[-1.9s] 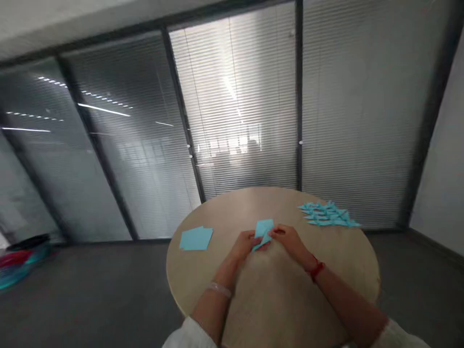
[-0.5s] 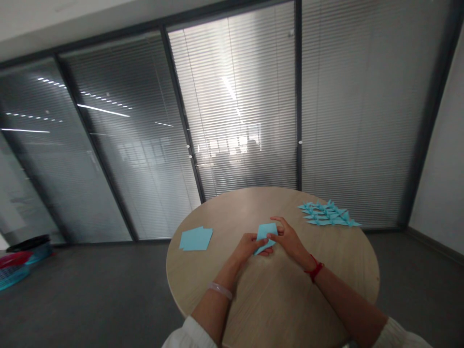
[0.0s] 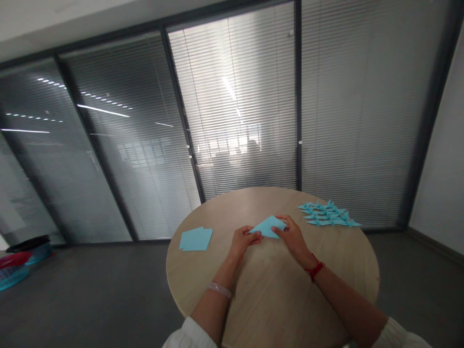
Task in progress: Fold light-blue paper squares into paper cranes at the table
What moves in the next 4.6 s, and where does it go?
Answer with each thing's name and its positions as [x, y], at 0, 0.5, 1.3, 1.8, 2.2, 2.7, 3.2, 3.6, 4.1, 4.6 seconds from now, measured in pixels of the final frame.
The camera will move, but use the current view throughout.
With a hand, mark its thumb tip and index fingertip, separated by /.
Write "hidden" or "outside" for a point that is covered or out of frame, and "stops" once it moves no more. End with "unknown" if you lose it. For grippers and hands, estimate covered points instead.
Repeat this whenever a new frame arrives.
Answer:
left hand: [262, 233]/[259, 232] [250, 223]/[252, 225] [247, 222]/[249, 227] [255, 225]/[258, 229] [260, 227]/[262, 231] [262, 229]/[263, 234] [264, 230]/[264, 238] [266, 231]/[265, 240] [268, 233]/[268, 244] [269, 235]/[267, 247]
right hand: [272, 227]/[276, 219] [270, 231]/[272, 225] stops

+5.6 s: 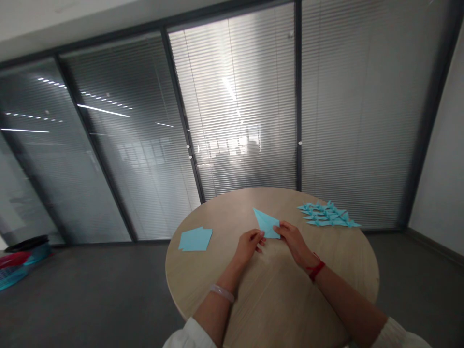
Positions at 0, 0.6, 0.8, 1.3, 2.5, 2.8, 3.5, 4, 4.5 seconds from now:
partly folded light-blue paper: [267, 224] [266, 224] [265, 224] [263, 226] [269, 242] [269, 242] [263, 237] [258, 239] [257, 239]
left hand: [265, 233]/[265, 240] [266, 235]/[250, 211] [266, 237]/[256, 214] [265, 235]/[254, 214] [263, 240]/[267, 234] [263, 238]/[268, 234] [255, 226]/[257, 232] [250, 225]/[253, 233] [249, 224]/[251, 232]
right hand: [274, 227]/[276, 231] [273, 228]/[276, 234] [272, 229]/[273, 234] [270, 232]/[268, 236] [268, 236]/[270, 221] [275, 235]/[271, 220] [271, 228]/[267, 222] [269, 234]/[262, 229] [267, 239]/[258, 236]

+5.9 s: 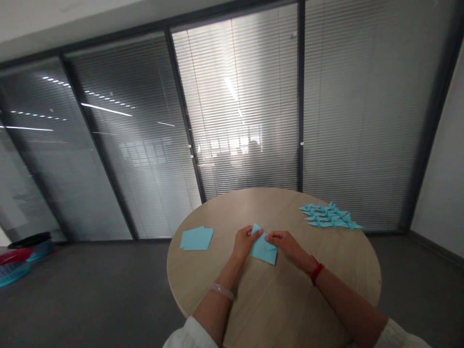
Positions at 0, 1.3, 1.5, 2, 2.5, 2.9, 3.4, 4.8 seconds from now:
left hand: [263, 231]/[261, 237] [258, 226]/[259, 233] [255, 225]/[258, 234] [264, 233]/[259, 240] [265, 235]/[256, 241] stops

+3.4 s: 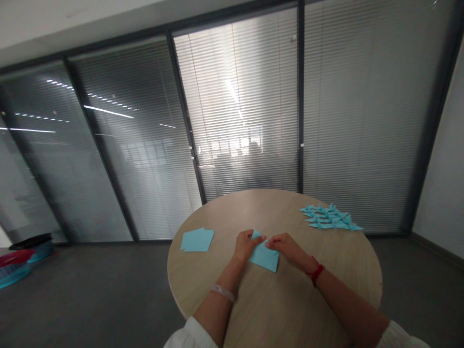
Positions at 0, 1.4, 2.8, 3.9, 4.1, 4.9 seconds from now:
partly folded light-blue paper: [264, 253] [263, 255] [263, 242] [258, 235] [257, 233] [264, 234]
left hand: [266, 238]/[255, 243] [267, 239]/[262, 241] [255, 226]/[252, 235] [255, 228]/[256, 235] [254, 227]/[255, 234] [264, 233]/[264, 237]
right hand: [266, 245]/[271, 253] [265, 242]/[267, 249] [272, 234]/[272, 241] [270, 240]/[261, 235] [265, 248]/[260, 243] [267, 240]/[270, 241]

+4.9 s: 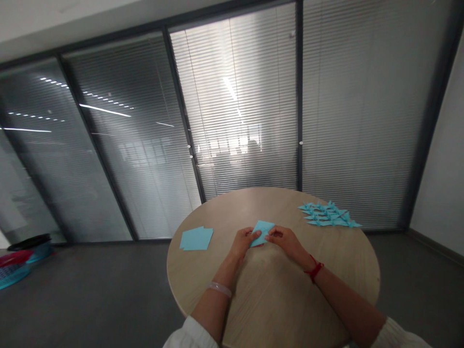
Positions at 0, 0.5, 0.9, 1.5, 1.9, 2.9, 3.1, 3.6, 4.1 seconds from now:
left hand: [262, 232]/[263, 235] [264, 234]/[264, 238] [265, 237]/[263, 240] [268, 242]/[264, 240] [260, 232]/[256, 228] [256, 226]/[255, 225] [255, 225]/[254, 225] [253, 225]/[253, 222] [252, 223]/[254, 220]
right hand: [266, 238]/[269, 239] [268, 237]/[271, 236] [267, 238]/[272, 224] [269, 234]/[271, 227] [272, 229]/[274, 224] [270, 232]/[273, 224] [271, 232]/[273, 225] [271, 231]/[272, 227] [271, 232]/[272, 229]

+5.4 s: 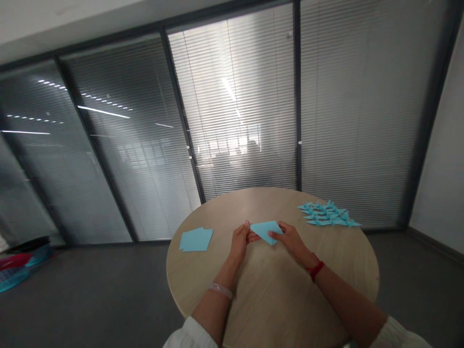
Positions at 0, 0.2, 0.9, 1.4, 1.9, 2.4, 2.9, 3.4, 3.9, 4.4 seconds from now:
left hand: [249, 221]/[255, 229] [252, 222]/[259, 225] [265, 233]/[261, 238] [264, 233]/[263, 237] [263, 234]/[263, 239] [265, 235]/[261, 242] [265, 235]/[262, 243] [265, 235]/[262, 247] [264, 236]/[261, 248] [263, 238]/[258, 220]

